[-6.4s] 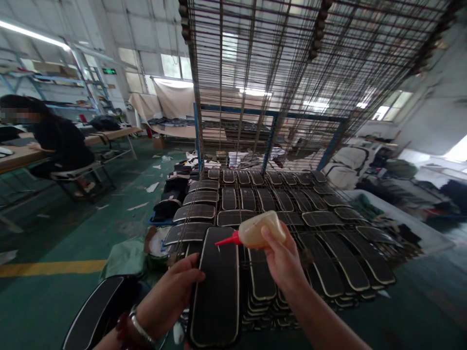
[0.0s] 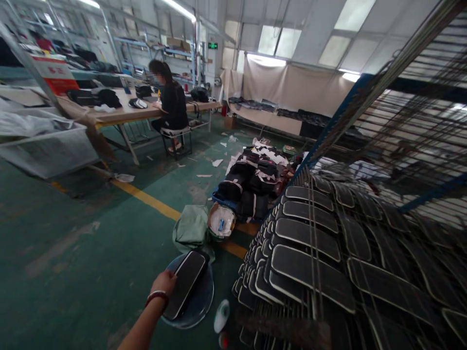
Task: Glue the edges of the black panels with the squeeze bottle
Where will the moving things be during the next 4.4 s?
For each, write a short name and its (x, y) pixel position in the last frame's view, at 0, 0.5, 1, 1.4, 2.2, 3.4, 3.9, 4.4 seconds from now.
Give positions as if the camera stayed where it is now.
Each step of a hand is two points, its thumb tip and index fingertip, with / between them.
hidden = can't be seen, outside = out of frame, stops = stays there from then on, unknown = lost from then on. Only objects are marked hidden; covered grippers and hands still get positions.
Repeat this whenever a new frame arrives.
black panel with white edging: (185, 283) (185, 309) hidden hidden hidden hidden hidden outside
left hand: (179, 276)/(175, 277) (180, 298)/(178, 290) unknown

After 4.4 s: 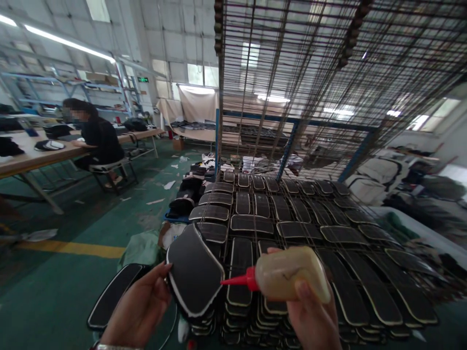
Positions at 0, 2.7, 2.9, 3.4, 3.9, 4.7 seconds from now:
glue squeeze bottle with red nozzle: (287, 275) (280, 300) (270, 299) (278, 269) (304, 224) (308, 235)
black panel with white edging: (115, 295) (236, 267) (219, 283) (217, 253) (219, 286) (225, 282)
left hand: (176, 271)/(168, 260) (196, 254)/(200, 248) (222, 269)/(233, 254) (216, 253)/(217, 239) (202, 294)/(217, 268) (213, 285)/(226, 265)
right hand: (299, 277)/(296, 249) (295, 287)/(269, 268) (282, 288)/(256, 266) (293, 259)/(280, 243) (314, 217)/(308, 202) (318, 226)/(316, 223)

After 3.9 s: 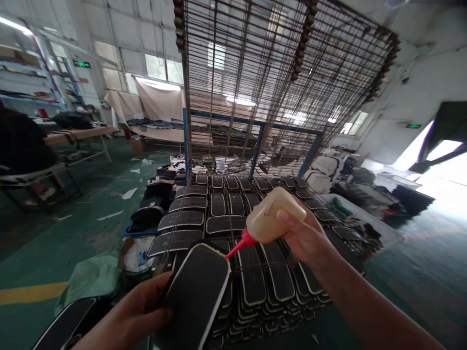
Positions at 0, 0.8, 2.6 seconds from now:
glue squeeze bottle with red nozzle: (272, 218) (276, 227) (254, 303)
black panel with white edging: (194, 297) (197, 293) (181, 293)
left hand: (177, 311)/(193, 278) (189, 298)/(202, 272) (169, 273)/(168, 261)
right hand: (279, 211)/(274, 198) (284, 218)/(282, 215) (270, 287)/(257, 280)

